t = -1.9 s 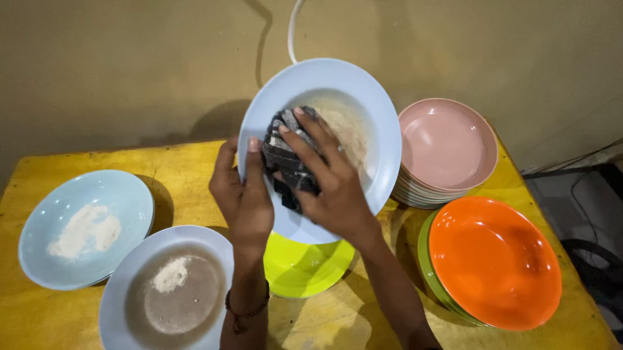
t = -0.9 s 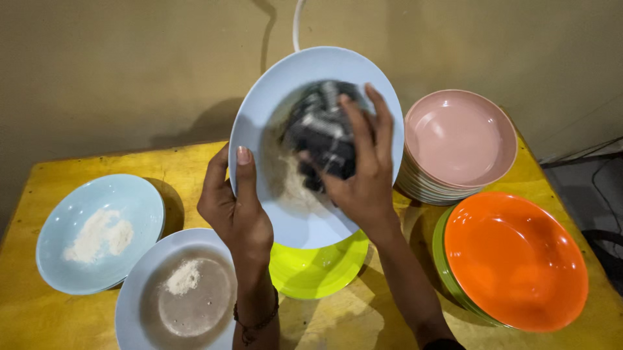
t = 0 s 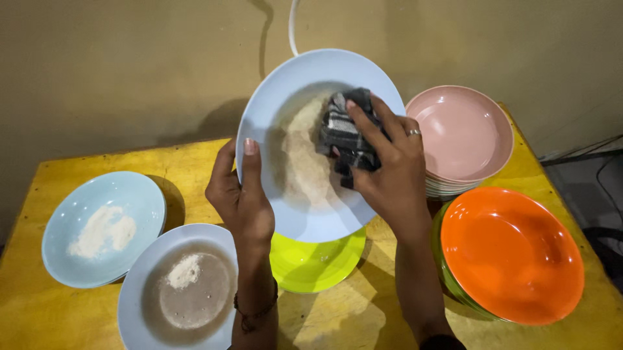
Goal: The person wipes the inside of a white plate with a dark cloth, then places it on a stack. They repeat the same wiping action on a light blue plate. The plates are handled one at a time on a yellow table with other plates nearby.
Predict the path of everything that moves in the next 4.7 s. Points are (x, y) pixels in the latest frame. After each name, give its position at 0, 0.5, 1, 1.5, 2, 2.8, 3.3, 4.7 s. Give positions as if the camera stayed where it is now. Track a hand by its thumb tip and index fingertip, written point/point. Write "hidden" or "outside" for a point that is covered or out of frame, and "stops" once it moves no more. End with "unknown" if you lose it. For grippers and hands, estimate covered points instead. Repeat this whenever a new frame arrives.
light blue plate with smeared beige residue: (322, 146) (345, 161) (347, 168) (333, 139) (324, 126) (317, 132) (325, 140) (328, 147)
dark striped cloth: (349, 135) (352, 149) (333, 163) (310, 169) (319, 171) (336, 135) (345, 133) (321, 145)
left hand: (248, 147)/(256, 137) (275, 151)/(279, 142) (283, 152)/(288, 142) (259, 148)/(266, 140) (256, 157)/(256, 142) (248, 151)/(250, 138) (252, 155)/(257, 142) (257, 151)/(263, 142)
right hand: (352, 164)/(349, 103) (363, 182)/(352, 114) (351, 188)/(331, 128) (330, 204)/(305, 143) (318, 194)/(317, 136) (326, 144)/(342, 90) (355, 163)/(347, 97) (337, 170)/(334, 114)

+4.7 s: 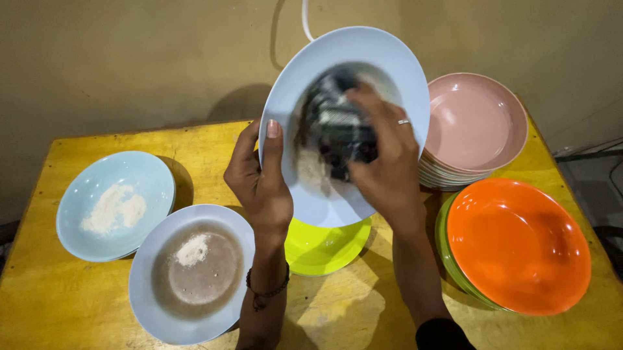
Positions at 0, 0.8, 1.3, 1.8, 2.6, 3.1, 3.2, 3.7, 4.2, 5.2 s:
dark striped cloth: (337, 124) (329, 128) (334, 128) (347, 120) (314, 144) (308, 152) (316, 149) (317, 147) (312, 152) (324, 143)
left hand: (273, 128)/(278, 120) (274, 123)/(279, 113) (272, 124)/(277, 114) (274, 125)/(277, 117) (268, 125)/(271, 115) (269, 124)/(274, 116) (268, 124)/(273, 114) (279, 126)/(283, 116) (277, 123)/(282, 116) (286, 124)/(290, 114)
right hand: (351, 151)/(352, 92) (351, 157)/(341, 99) (352, 161)/(349, 95) (348, 141)/(362, 84) (339, 177)/(318, 114) (332, 187)/(308, 125) (340, 180)/(317, 119) (331, 181)/(318, 118) (327, 187)/(313, 124) (338, 175)/(330, 111)

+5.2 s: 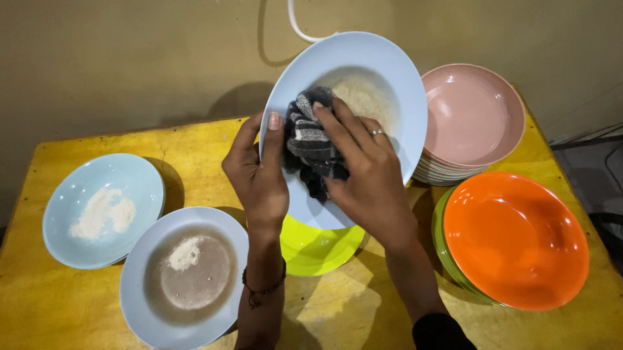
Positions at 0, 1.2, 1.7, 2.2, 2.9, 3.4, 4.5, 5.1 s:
light blue plate with smeared beige residue: (343, 129) (339, 125) (342, 131) (342, 133) (335, 133) (336, 132) (331, 121) (334, 116)
dark striped cloth: (314, 141) (333, 131) (336, 130) (320, 139) (314, 149) (312, 149) (323, 146) (326, 153)
left hand: (276, 122)/(280, 112) (269, 123)/(274, 113) (280, 125)/(284, 115) (277, 124)/(281, 114) (269, 123)/(274, 112) (273, 121)/(280, 112) (262, 120)/(269, 112) (265, 122)/(272, 111)
right hand: (330, 172)/(319, 108) (343, 161)/(343, 93) (349, 159)/(345, 89) (333, 172)/(330, 98) (322, 176)/(314, 113) (319, 179)/(311, 113) (334, 174)/(333, 108) (346, 184)/(337, 116)

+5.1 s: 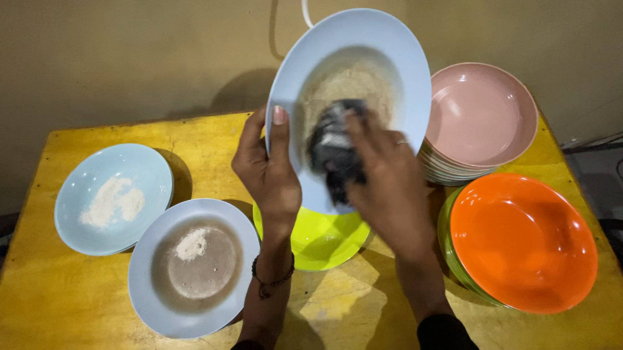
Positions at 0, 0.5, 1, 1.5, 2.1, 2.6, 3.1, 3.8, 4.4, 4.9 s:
light blue plate with smeared beige residue: (348, 111) (334, 113) (340, 115) (355, 127) (354, 129) (357, 134) (360, 132) (343, 129) (353, 134) (358, 136)
dark striped cloth: (338, 149) (349, 148) (363, 131) (365, 124) (349, 138) (338, 147) (336, 144) (318, 156) (328, 149) (329, 151)
left hand: (279, 115)/(285, 105) (262, 115)/(269, 107) (270, 119)/(276, 109) (295, 122)/(298, 108) (293, 121)/(297, 108) (299, 123)/(304, 111) (297, 121)/(301, 111) (276, 121)/(279, 110) (291, 120)/(294, 108) (296, 121)/(300, 109)
right hand: (357, 180)/(350, 111) (346, 167)/(356, 110) (355, 145)/(376, 88) (353, 131)/(379, 77) (341, 155)/(354, 92) (343, 176)/(340, 109) (344, 174)/(341, 107) (334, 187)/(319, 124) (341, 181)/(329, 112) (339, 181)/(330, 115)

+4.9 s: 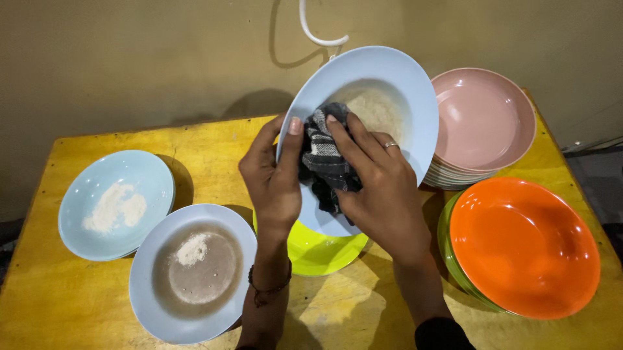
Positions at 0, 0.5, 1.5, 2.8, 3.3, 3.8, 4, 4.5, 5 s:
light blue plate with smeared beige residue: (357, 141) (333, 126) (337, 143) (326, 122) (337, 130) (345, 140) (349, 140) (331, 125) (337, 127)
dark striped cloth: (329, 156) (325, 162) (354, 143) (341, 157) (361, 139) (350, 138) (340, 145) (365, 146) (367, 139)
left hand: (297, 127)/(300, 115) (260, 121)/(262, 109) (271, 128)/(273, 116) (251, 120)/(259, 114) (266, 126)/(268, 114) (277, 131)/(279, 118) (283, 129)/(286, 118) (256, 126)/(263, 116) (269, 128)/(275, 120)
right hand: (339, 186)/(329, 120) (351, 197)/(329, 131) (353, 160)/(359, 102) (344, 178)/(346, 122) (350, 148)/(371, 97) (340, 147)/(361, 92) (336, 160)/(349, 104) (359, 161)/(367, 111) (360, 151)/(376, 103)

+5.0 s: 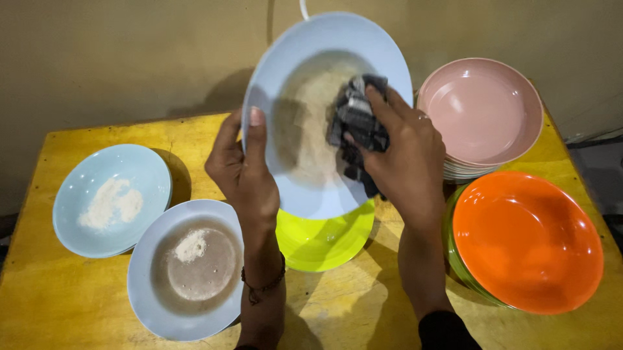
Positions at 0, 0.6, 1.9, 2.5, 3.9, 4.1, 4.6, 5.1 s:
light blue plate with smeared beige residue: (327, 115) (312, 117) (343, 127) (342, 127) (453, 128) (540, 176) (540, 182) (542, 207)
dark striped cloth: (358, 127) (345, 136) (334, 130) (343, 120) (606, 152) outside outside outside
left hand: (256, 117)/(263, 109) (243, 117)/(249, 108) (281, 131)/(283, 115) (268, 130)/(272, 114) (383, 120)/(372, 112) (479, 144)/(475, 131) (491, 151)/(487, 142) (494, 185)/(491, 149)
right hand: (352, 140)/(367, 90) (338, 148)/(350, 99) (316, 170)/(333, 103) (332, 133)/(369, 83) (573, 163)/(602, 118) (605, 189)/outside outside outside

